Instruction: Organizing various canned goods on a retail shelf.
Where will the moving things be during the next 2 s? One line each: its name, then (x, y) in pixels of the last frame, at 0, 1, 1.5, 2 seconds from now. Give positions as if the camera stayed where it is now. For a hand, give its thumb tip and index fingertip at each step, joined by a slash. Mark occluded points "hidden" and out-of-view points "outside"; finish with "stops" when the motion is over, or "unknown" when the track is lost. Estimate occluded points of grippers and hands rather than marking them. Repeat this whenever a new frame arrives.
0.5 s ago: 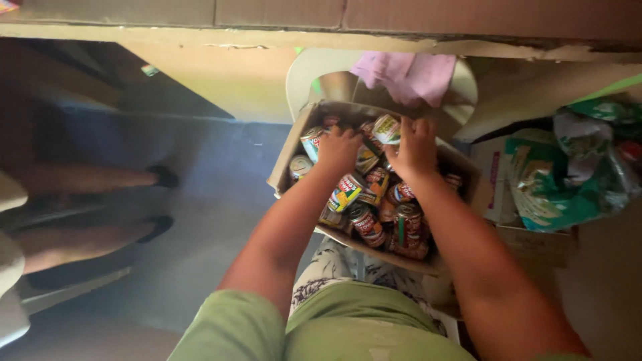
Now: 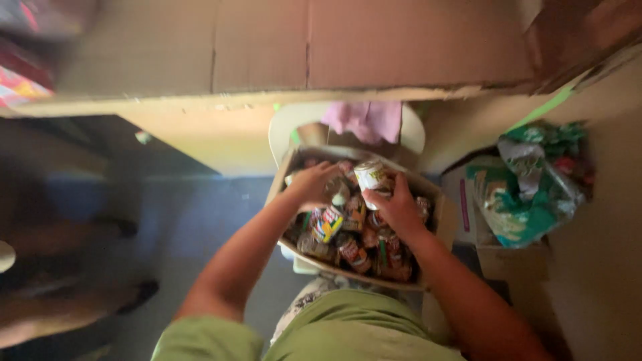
white and green labeled can: (373, 182) (416, 57) outside outside
white and green labeled can: (336, 190) (361, 41) (363, 47) (369, 29)
left hand: (333, 195)/(343, 167) (369, 61)/(350, 23) (368, 64)/(355, 27) (368, 51)/(357, 22)
right hand: (367, 189)/(383, 171) (398, 80)/(431, 37) (371, 18)/outside (372, 49)/(392, 9)

